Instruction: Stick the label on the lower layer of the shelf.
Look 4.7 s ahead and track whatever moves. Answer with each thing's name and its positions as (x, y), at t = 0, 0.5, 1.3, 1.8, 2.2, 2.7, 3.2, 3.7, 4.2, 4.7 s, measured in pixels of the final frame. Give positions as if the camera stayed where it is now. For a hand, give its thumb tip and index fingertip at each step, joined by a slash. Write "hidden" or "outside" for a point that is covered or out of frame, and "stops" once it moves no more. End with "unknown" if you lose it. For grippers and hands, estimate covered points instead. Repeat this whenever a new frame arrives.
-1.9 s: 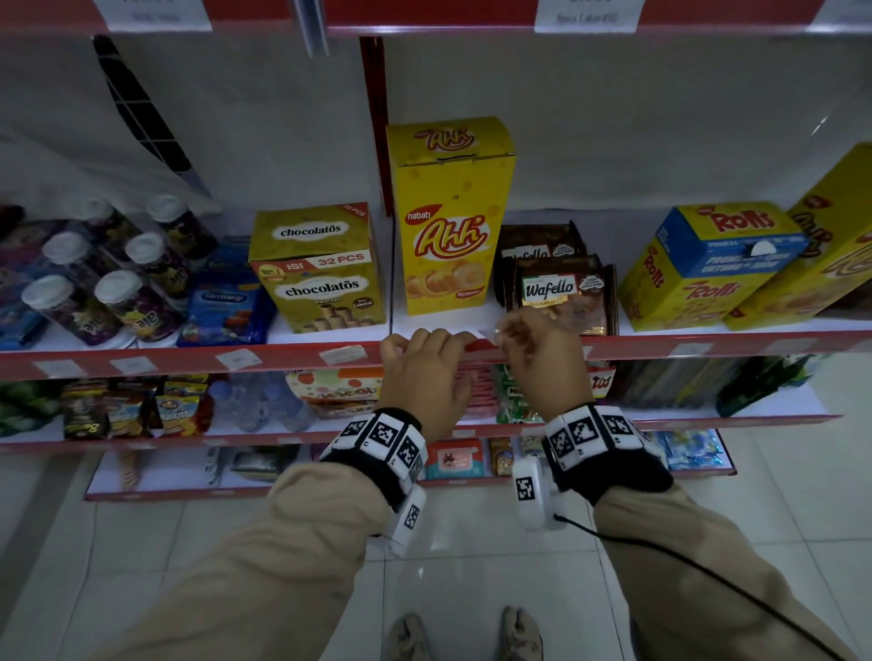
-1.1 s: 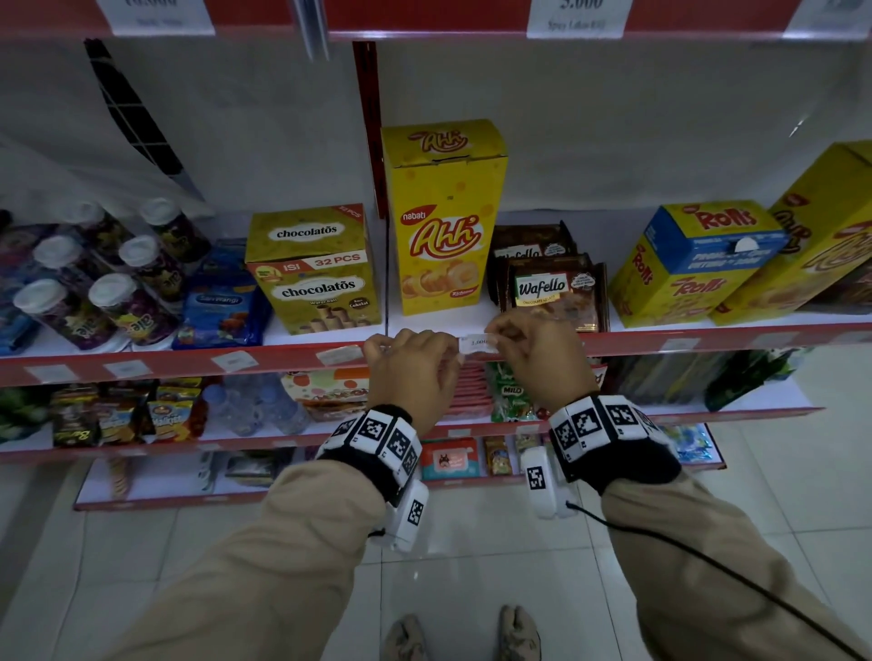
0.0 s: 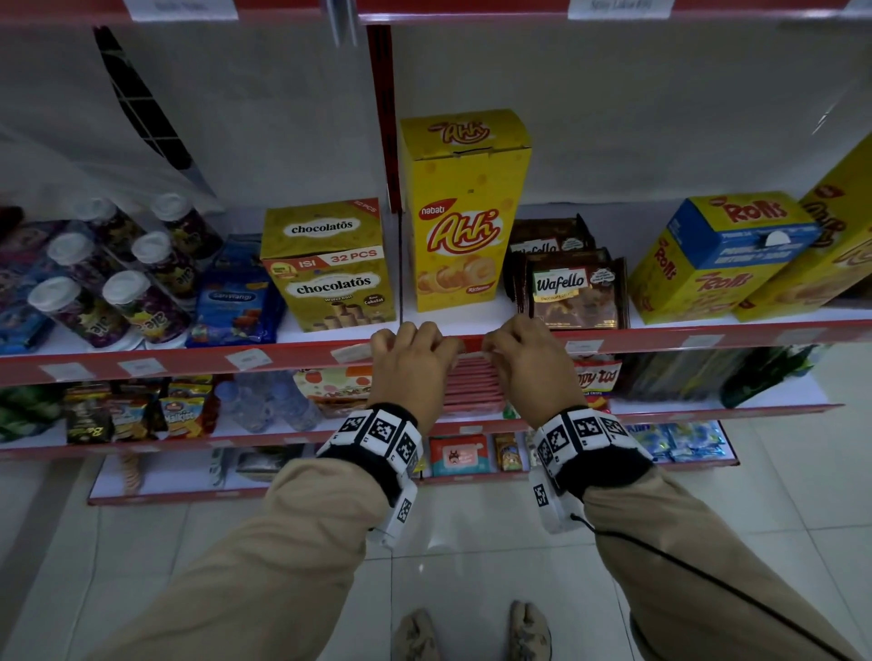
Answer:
small white price label: (347, 353) (347, 353) (347, 353) (347, 353) (347, 353) (347, 353) (351, 338) (354, 324) (339, 341) (329, 350)
left hand: (440, 359)/(451, 350) (435, 357)/(445, 351) (405, 378)/(413, 358) (340, 392)/(356, 346) (328, 398)/(340, 352) (324, 395)/(337, 352) (327, 386)/(334, 350) (331, 354)/(335, 349) (331, 359)/(331, 361) (332, 352)/(331, 354)
right hand: (498, 356)/(494, 351) (498, 359)/(497, 353) (479, 358)/(475, 340) (402, 372)/(404, 335) (374, 387)/(387, 348) (364, 380)/(365, 353) (365, 373)/(365, 362) (356, 339)/(372, 322) (345, 353)/(354, 342) (350, 336)/(355, 332)

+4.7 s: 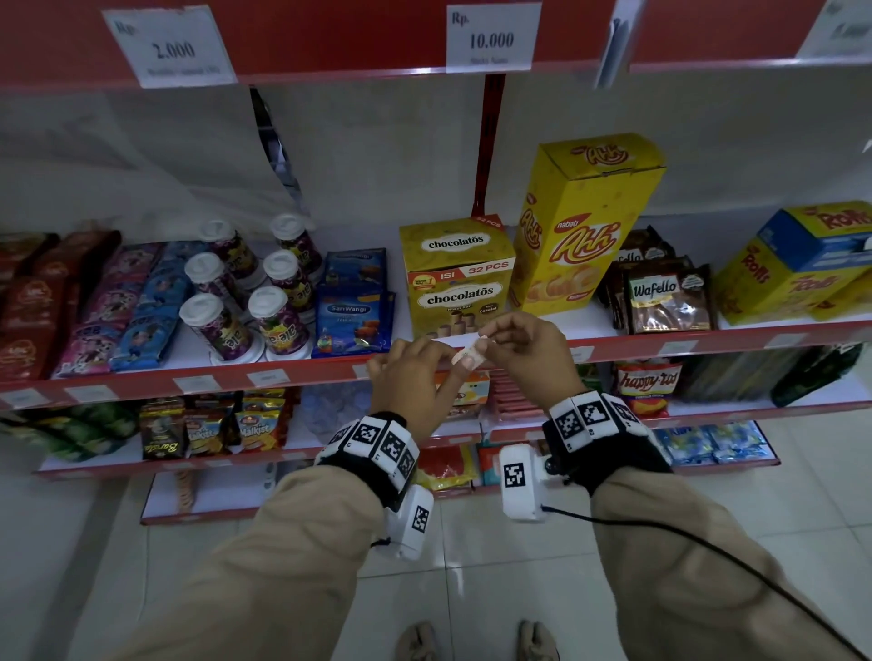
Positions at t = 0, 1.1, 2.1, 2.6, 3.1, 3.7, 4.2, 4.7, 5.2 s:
small white price label: (361, 371) (361, 371) (361, 371) (361, 371) (361, 371) (361, 371) (361, 371) (361, 371) (362, 339)
left hand: (466, 357)/(453, 360) (457, 366)/(454, 339) (456, 363)/(450, 363) (451, 363)/(449, 356) (422, 386)/(415, 366) (334, 396)/(338, 359) (325, 405)/(342, 364) (327, 408)/(339, 369) (338, 376)/(337, 359)
right hand: (482, 342)/(486, 338) (491, 348)/(483, 347) (496, 366)/(496, 363) (492, 366)/(494, 358) (480, 378)/(476, 360) (401, 391)/(404, 371) (381, 398)/(379, 370) (373, 387)/(379, 370) (376, 352)/(375, 342)

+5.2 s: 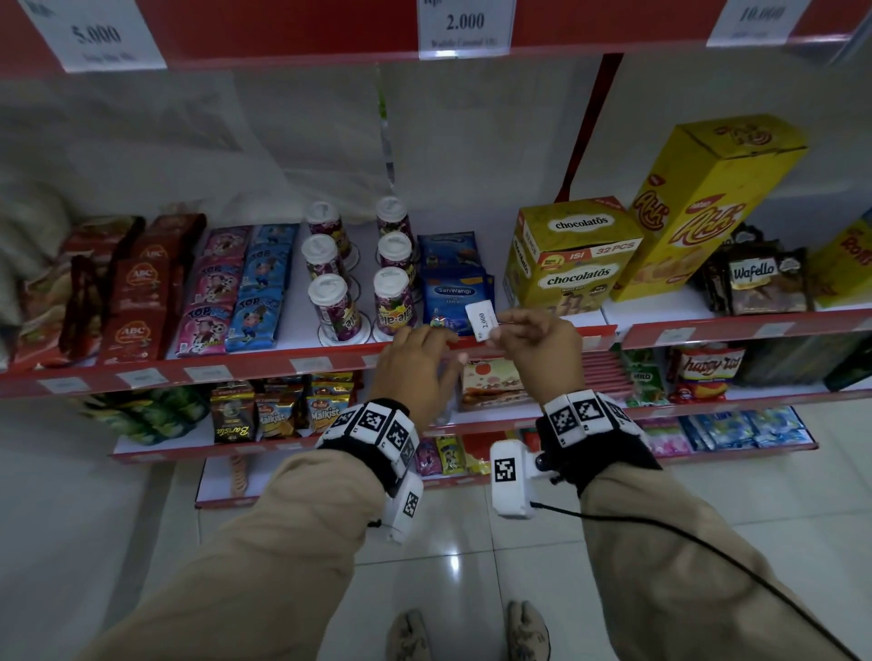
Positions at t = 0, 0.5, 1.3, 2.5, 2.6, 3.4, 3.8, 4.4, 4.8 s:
small white price label: (481, 319) (462, 349) (471, 333) hidden hidden hidden (472, 351) stops
small white price label: (371, 360) (371, 360) (371, 360) (371, 360) (371, 360) (371, 360) (371, 360) (387, 347) (399, 338)
left hand: (462, 355)/(452, 339) (450, 356)/(441, 356) (449, 359)/(443, 346) (437, 370)/(441, 348) (435, 368)/(442, 348) (360, 395)/(367, 348) (352, 394)/(365, 354) (347, 388)/(358, 361) (364, 367)/(358, 355)
right hand: (499, 332)/(499, 322) (474, 354)/(471, 330) (494, 330)/(484, 324) (492, 354)/(486, 345) (490, 356)/(486, 344) (428, 384)/(420, 357) (405, 386)/(395, 362) (400, 361)/(401, 351) (396, 351)/(398, 328)

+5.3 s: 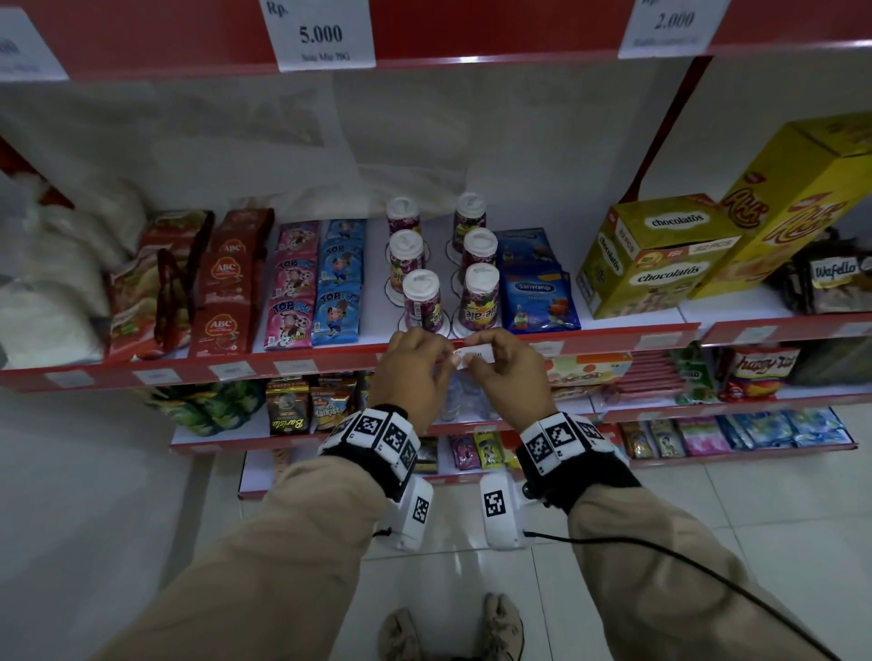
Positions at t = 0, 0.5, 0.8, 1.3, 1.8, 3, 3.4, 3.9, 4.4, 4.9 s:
small white price label: (471, 354) (457, 336) (455, 346) hidden hidden hidden hidden hidden hidden hidden
left hand: (452, 357)/(447, 356) (433, 369)/(434, 347) (435, 371)/(438, 343) (437, 375)/(437, 349) (445, 379)/(433, 354) (367, 404)/(370, 348) (356, 400)/(366, 356) (355, 403)/(368, 356) (357, 402)/(370, 359) (359, 386)/(361, 350)
right hand: (473, 356)/(469, 346) (473, 334)/(464, 329) (470, 351)/(460, 343) (487, 360)/(483, 355) (488, 363)/(484, 356) (429, 384)/(427, 356) (407, 381)/(403, 359) (403, 380)/(398, 359) (399, 378)/(399, 368) (395, 337)/(394, 332)

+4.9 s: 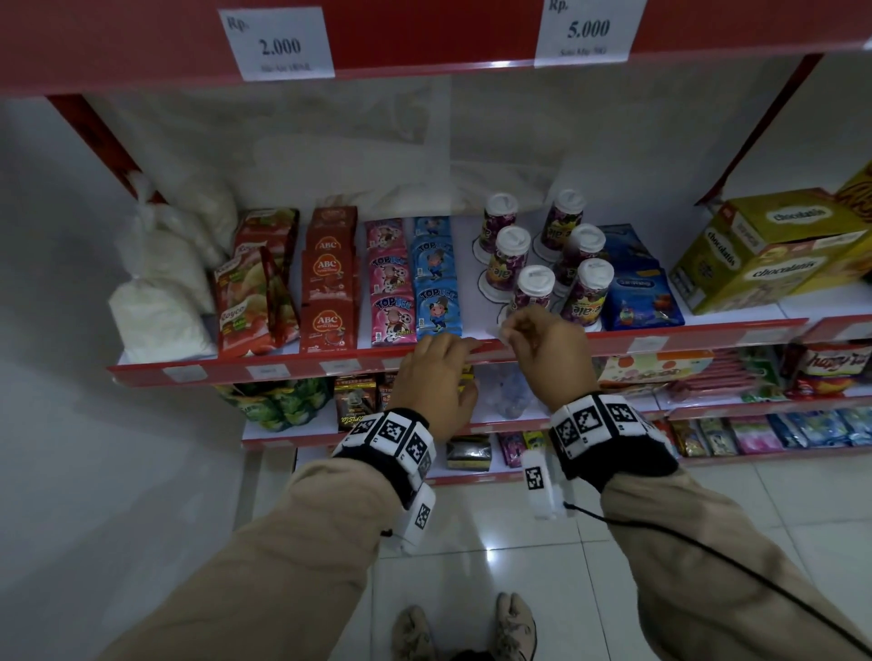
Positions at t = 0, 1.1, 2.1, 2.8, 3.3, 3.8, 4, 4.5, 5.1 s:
small white price label: hidden (475, 346) (451, 336) (434, 349) (433, 353) (433, 358) (433, 360) hidden hidden
left hand: (474, 381)/(472, 345) (470, 355)/(456, 357) (418, 367)/(418, 352) (402, 381)/(403, 350) (396, 376)/(390, 352) (400, 392)/(401, 350) (401, 391)/(400, 351) (395, 392)/(400, 351) (360, 393)/(363, 356)
right hand: (512, 332)/(510, 327) (489, 353)/(495, 353) (462, 335)/(463, 335) (455, 348)/(453, 346) (450, 358)/(448, 353) (446, 358)/(443, 354) (451, 360)/(443, 354) (452, 360)/(448, 356) (426, 380)/(416, 354)

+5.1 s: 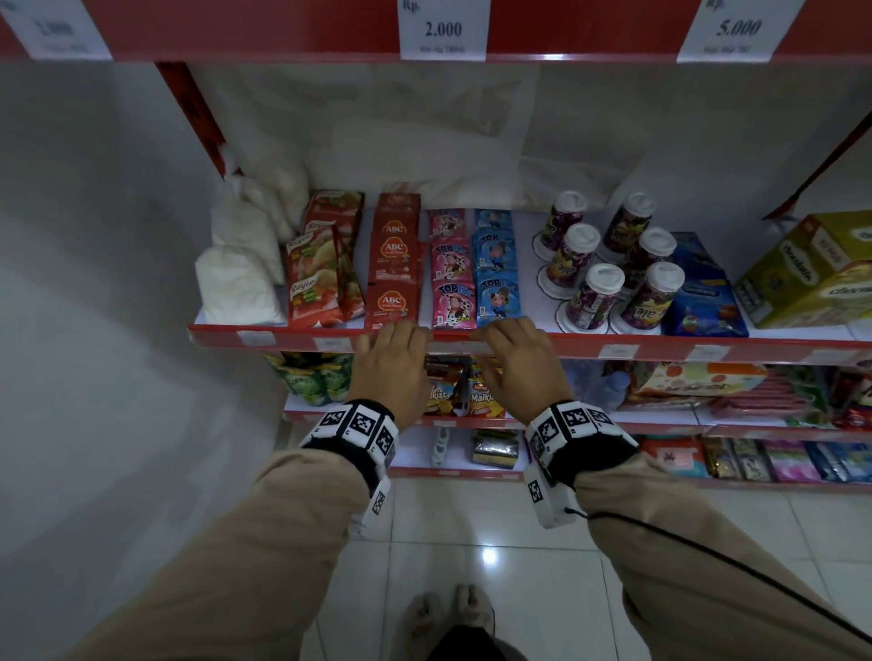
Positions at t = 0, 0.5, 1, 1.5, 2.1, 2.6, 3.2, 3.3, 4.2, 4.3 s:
small white price label: hidden hidden hidden (444, 311) (437, 344) (476, 311) (441, 332) (444, 336) (459, 342) hidden
left hand: (421, 372)/(426, 337) (418, 388)/(429, 340) (416, 384)/(424, 341) (422, 357)/(421, 328) (415, 344)/(413, 342) (424, 356)/(429, 336) (429, 348)/(423, 319) (431, 349)/(429, 323) (430, 358)/(439, 324) (429, 361)/(439, 328)
right hand: (486, 366)/(477, 340) (470, 368)/(461, 347) (455, 359)/(454, 348) (453, 321)/(460, 311) (431, 359)/(440, 335) (488, 312)/(485, 312) (460, 332)/(456, 329) (461, 336)/(457, 332) (490, 351)/(492, 340) (491, 352)/(491, 343)

